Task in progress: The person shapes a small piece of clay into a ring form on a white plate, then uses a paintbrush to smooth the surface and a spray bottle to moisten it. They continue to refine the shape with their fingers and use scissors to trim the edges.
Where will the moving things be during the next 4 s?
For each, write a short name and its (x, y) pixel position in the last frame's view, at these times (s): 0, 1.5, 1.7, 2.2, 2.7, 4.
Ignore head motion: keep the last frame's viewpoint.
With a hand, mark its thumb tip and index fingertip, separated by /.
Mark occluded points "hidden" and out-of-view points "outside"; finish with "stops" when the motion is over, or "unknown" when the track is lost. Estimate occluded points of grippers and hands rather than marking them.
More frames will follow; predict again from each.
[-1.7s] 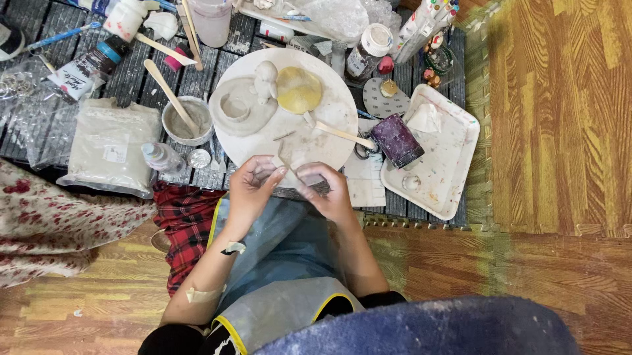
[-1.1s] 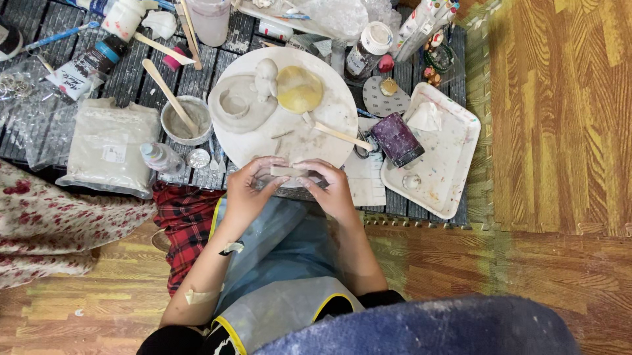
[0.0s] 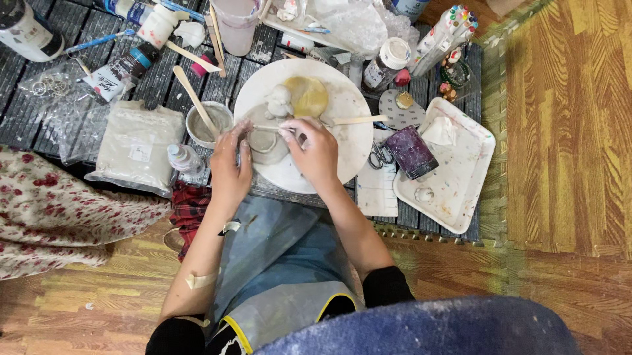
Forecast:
small grey clay strip: (267, 127) (274, 140) (274, 141) (277, 162) (268, 157) (270, 127)
left hand: (244, 143)/(246, 122) (254, 154)/(253, 143) (255, 157)/(253, 145) (254, 169)/(256, 160) (249, 161)/(250, 153) (253, 146)/(249, 136)
right hand: (281, 132)/(284, 124) (292, 145)/(291, 135) (293, 150)/(292, 136) (299, 159)/(296, 154) (291, 154)/(286, 150) (284, 139)/(285, 131)

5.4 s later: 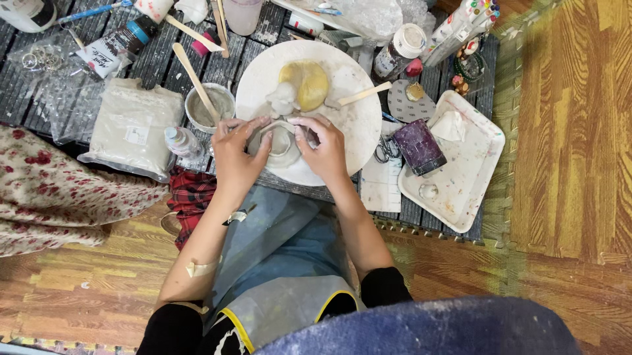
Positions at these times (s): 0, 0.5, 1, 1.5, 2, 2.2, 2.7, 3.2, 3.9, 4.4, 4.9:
small grey clay strip: (279, 123) (285, 128) (292, 154) (294, 154) (246, 119) (269, 132) (276, 139) (278, 138) (277, 136) (275, 138) (279, 134)
left hand: (269, 137)/(267, 119) (276, 138)/(276, 123) (290, 162)/(288, 146) (290, 161)/(290, 148) (243, 129)/(244, 110) (266, 136)/(264, 117) (269, 147)/(262, 122) (266, 149)/(265, 133) (263, 152)/(263, 133) (270, 150)/(264, 133) (268, 143)/(262, 130)
right hand: (296, 129)/(293, 117) (311, 139)/(309, 122) (308, 155)/(308, 145) (309, 151)/(304, 145) (341, 142)/(341, 134) (337, 141)/(336, 131) (289, 143)/(286, 126) (294, 138)/(291, 132) (288, 141)/(288, 132) (287, 138)/(286, 132) (288, 140)/(293, 119)

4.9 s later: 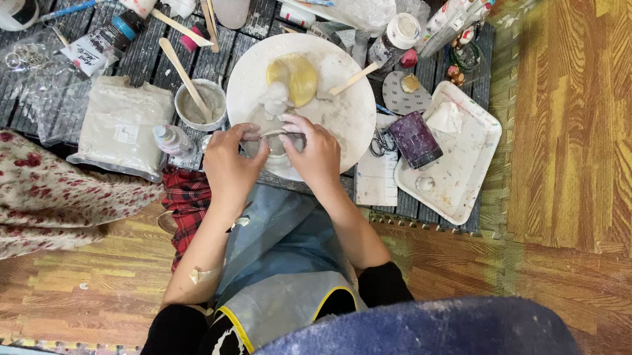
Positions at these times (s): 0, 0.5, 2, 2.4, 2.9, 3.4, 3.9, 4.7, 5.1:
left hand: (262, 142)/(255, 129) (259, 142)/(255, 130) (275, 141)/(281, 131) (278, 140)/(281, 129) (278, 138)/(281, 130) (253, 144)/(247, 125) (277, 167)/(261, 142) (279, 167)/(261, 146) (269, 165)/(267, 157)
right hand: (282, 137)/(286, 116) (286, 137)/(286, 117) (294, 150)/(296, 133) (297, 151)/(297, 133) (299, 150)/(298, 133) (299, 146)/(300, 133) (277, 136)/(271, 131) (279, 139)/(272, 132) (284, 164)/(284, 150)

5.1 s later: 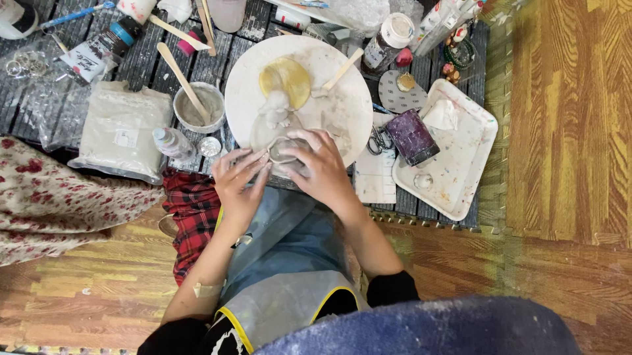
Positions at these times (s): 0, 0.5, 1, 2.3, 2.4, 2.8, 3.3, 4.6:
small grey clay strip: (275, 142) (287, 141) (287, 141) (273, 143) (273, 143) (272, 143) (274, 142) (163, 204)
grey clay sculpture with ring and figure: (278, 134) (290, 139) (292, 139) (278, 138) stops
left hand: (268, 166)/(266, 158) (277, 177)/(269, 148) (276, 174)/(270, 150) (273, 167)/(269, 145) (273, 167)/(269, 146) (274, 167)/(269, 146) (276, 168)/(268, 147) (145, 202)/(144, 179)
right hand: (283, 165)/(283, 150) (298, 171)/(312, 145) (301, 174)/(326, 142) (279, 141)/(274, 135) (280, 141)/(276, 137) (276, 147)/(274, 136) (281, 142)/(273, 131) (161, 166)/(168, 121)

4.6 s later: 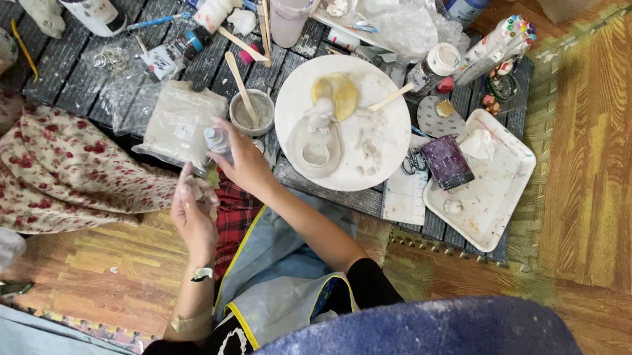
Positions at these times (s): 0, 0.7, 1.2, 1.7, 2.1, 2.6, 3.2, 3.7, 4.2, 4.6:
small grey clay strip: (200, 190) (277, 168) (286, 171) (303, 188) (276, 177) (280, 184) (279, 166) (283, 168) (283, 173) (279, 172)
small clear spray bottle: (219, 143) (337, 129) (368, 120) (402, 110) (432, 102) (426, 97) stops
blue-handled paintbrush: hidden hidden hidden hidden hidden hidden (320, 6) (366, 156) (374, 153) (376, 153)
left hand: (187, 187)/(188, 166) (266, 161)/(277, 155) (275, 168)/(286, 162) (299, 193)/(306, 184) (271, 180)/(278, 170) (284, 187)/(285, 173) (275, 176)/(284, 159) (278, 175)/(288, 163) (280, 176)/(288, 164) (282, 179)/(289, 164)
right hand: (206, 155)/(218, 115) (337, 139)/(307, 120) (337, 138)/(299, 123) (354, 145)/(316, 140) (410, 101)/(454, 72) (399, 86)/(449, 70) outside (415, 149)/(409, 148) (405, 148)/(401, 145) (400, 154)/(399, 147)

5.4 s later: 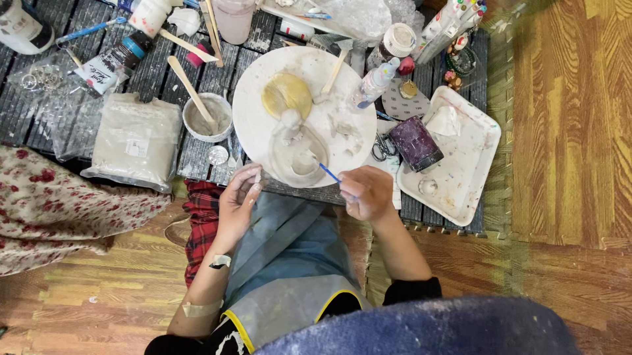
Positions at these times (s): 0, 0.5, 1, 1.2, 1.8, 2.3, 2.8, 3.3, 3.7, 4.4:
small grey clay strip: (257, 177) (256, 177) (251, 168) (267, 157) (294, 140) (294, 146) (289, 149) (291, 148) (299, 148) (303, 149)
blue-handled paintbrush: (330, 173) (358, 160) (361, 141) (341, 132) (335, 116) stops
left hand: (259, 188)/(259, 172) (258, 188)/(256, 173) (250, 175)/(251, 160) (263, 161)/(265, 151) (287, 155)/(289, 139) (279, 165)/(281, 150) (279, 169)/(277, 153) (295, 185)/(287, 159) (293, 170)/(292, 146) (306, 177)/(298, 150)
right hand: (344, 184)/(346, 183) (391, 162)/(385, 156) (364, 168)/(363, 159) (346, 165)/(346, 155) (306, 144)/(310, 135) (305, 147)/(308, 142) (300, 151)/(301, 144) (299, 151)/(299, 140) (307, 156)/(309, 132) (308, 153)/(315, 128)

